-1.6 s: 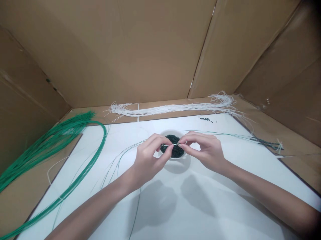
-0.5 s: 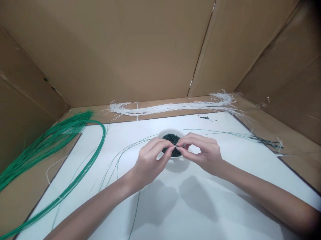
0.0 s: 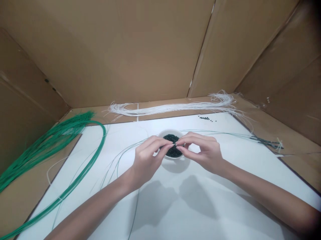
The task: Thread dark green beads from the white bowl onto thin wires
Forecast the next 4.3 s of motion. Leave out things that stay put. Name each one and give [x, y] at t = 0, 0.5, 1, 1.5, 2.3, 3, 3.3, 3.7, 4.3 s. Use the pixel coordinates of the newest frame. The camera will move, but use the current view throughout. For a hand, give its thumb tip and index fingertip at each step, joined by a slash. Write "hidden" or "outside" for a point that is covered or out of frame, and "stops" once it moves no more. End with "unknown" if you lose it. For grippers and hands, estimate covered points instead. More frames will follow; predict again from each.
right hand: [180, 148]/[178, 148] [181, 147]/[179, 151] [178, 148]/[176, 148] [184, 144]/[180, 145] [186, 145]/[181, 147] [186, 145]/[181, 147] [187, 144]/[181, 145] [186, 146]/[181, 146] [188, 142]/[181, 145]

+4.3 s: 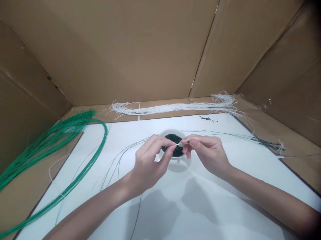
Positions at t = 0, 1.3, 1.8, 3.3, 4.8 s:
right hand: [190, 142]/[183, 144] [188, 143]/[183, 145] [187, 143]/[183, 144] [184, 147]/[181, 149] [184, 150]/[182, 148]

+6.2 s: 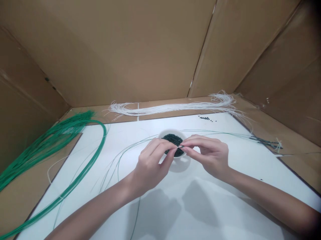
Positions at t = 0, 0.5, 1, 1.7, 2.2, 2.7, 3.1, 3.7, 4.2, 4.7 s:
thin green beading wire: [138, 210] [138, 210] [138, 211] [142, 208] [138, 204] [137, 203] [137, 199] [136, 205] stops
left hand: [172, 151]/[178, 150] [172, 152]/[177, 151] [173, 152]/[179, 152] [170, 148]/[167, 141] [160, 132]/[162, 134] [163, 135]/[164, 137] [163, 137]/[163, 139] [169, 144]/[170, 143] [170, 146]/[172, 146] [170, 147]/[173, 146]
right hand: [185, 149]/[182, 149] [185, 149]/[183, 147] [183, 151]/[179, 151] [180, 141]/[181, 144] [174, 152]/[168, 145] [173, 145]/[169, 148] [174, 141]/[167, 140] [178, 143]/[174, 139] [179, 145]/[176, 141] [179, 145]/[176, 141]

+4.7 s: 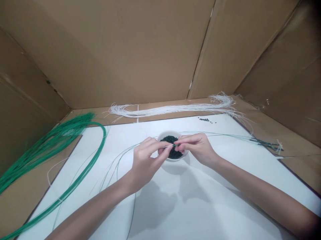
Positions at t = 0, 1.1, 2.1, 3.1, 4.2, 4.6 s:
thin green beading wire: [134, 210] [134, 210] [134, 210] [134, 210] [137, 209] [140, 206]
left hand: [169, 149]/[172, 148] [170, 151]/[174, 150] [170, 154]/[178, 149] [170, 153]/[178, 151] [171, 149]/[175, 144] [173, 148]/[171, 147]
right hand: [177, 147]/[175, 143] [178, 148]/[173, 148] stops

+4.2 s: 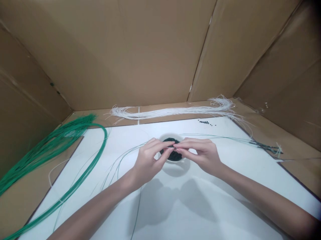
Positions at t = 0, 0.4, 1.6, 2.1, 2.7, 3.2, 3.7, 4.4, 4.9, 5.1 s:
thin green beading wire: [138, 210] [141, 207] [141, 215] [132, 213] [132, 205] [134, 202] stops
left hand: [172, 151]/[176, 146] [173, 150]/[172, 149] [165, 140]/[166, 140] [149, 142]/[148, 142] [161, 140]/[160, 141] [167, 138]/[165, 141] [170, 141]/[170, 143] [163, 137]/[162, 140] [163, 139]/[165, 140] [165, 142]/[168, 142]
right hand: [180, 151]/[174, 149] [178, 147]/[176, 151] [179, 133]/[178, 136] [178, 128]/[177, 131] [176, 136]/[175, 139] [178, 136]/[177, 137] [176, 136]/[178, 138] [180, 128]/[179, 133] [180, 139]/[178, 133] [179, 139]/[178, 133]

